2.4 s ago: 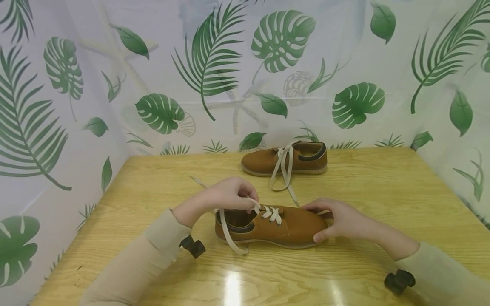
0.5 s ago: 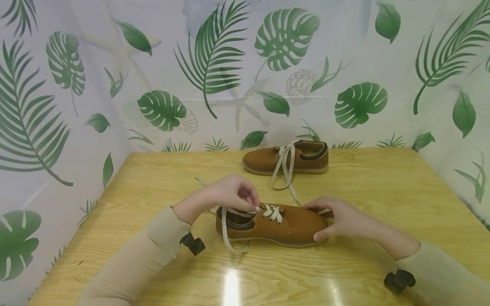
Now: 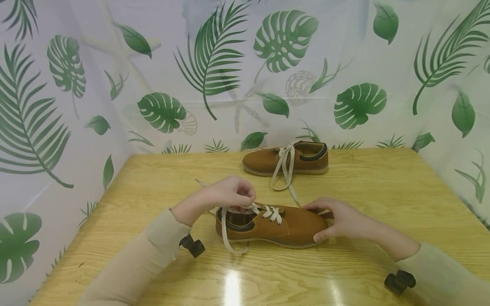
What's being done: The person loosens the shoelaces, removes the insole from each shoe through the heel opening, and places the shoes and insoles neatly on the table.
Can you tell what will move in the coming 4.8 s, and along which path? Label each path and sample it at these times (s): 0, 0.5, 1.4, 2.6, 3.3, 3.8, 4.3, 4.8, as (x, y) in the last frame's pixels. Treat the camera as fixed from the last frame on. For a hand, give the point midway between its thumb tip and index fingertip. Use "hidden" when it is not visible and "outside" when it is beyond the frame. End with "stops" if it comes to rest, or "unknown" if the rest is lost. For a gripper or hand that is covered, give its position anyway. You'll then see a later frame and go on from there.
cream flat shoelace: (252, 209) (253, 211) (252, 209) (249, 204) (249, 200) (247, 198) (247, 198) (244, 200)
left hand: (258, 199) (260, 206) (254, 199) (254, 192) (253, 185) (254, 185) (252, 182) (249, 185)

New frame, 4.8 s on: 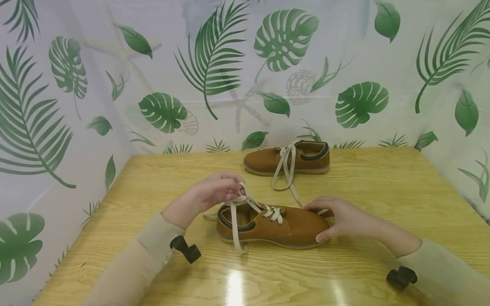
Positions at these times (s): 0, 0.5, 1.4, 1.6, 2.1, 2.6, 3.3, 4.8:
left hand: (249, 185) (253, 179) (238, 172) (233, 171) (225, 163) (216, 156) (208, 148) (189, 142)

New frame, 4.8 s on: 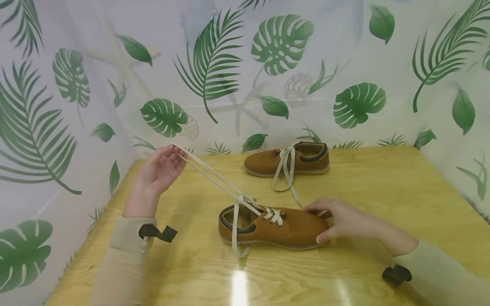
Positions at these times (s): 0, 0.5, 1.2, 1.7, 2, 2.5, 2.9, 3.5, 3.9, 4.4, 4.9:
cream flat shoelace: (237, 197) (237, 199) (235, 208) (236, 210) (236, 210) (236, 210) (236, 210) (236, 210) (236, 210) (236, 210) (239, 215)
left hand: (189, 147) (176, 145) (179, 173) (190, 188) (180, 179) (170, 172) (188, 173) (211, 179) (224, 187) (240, 195) (256, 205)

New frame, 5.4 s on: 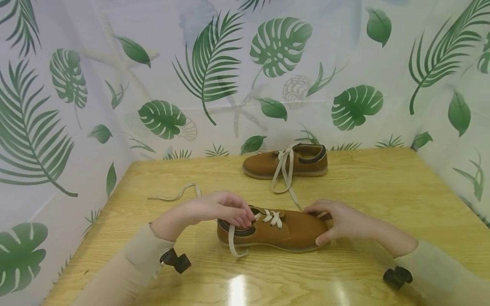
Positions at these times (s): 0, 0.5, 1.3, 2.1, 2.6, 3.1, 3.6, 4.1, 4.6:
cream flat shoelace: (240, 218) (246, 217) (250, 218) (257, 217) stops
left hand: (257, 211) (254, 214) (248, 219) (251, 222) unknown

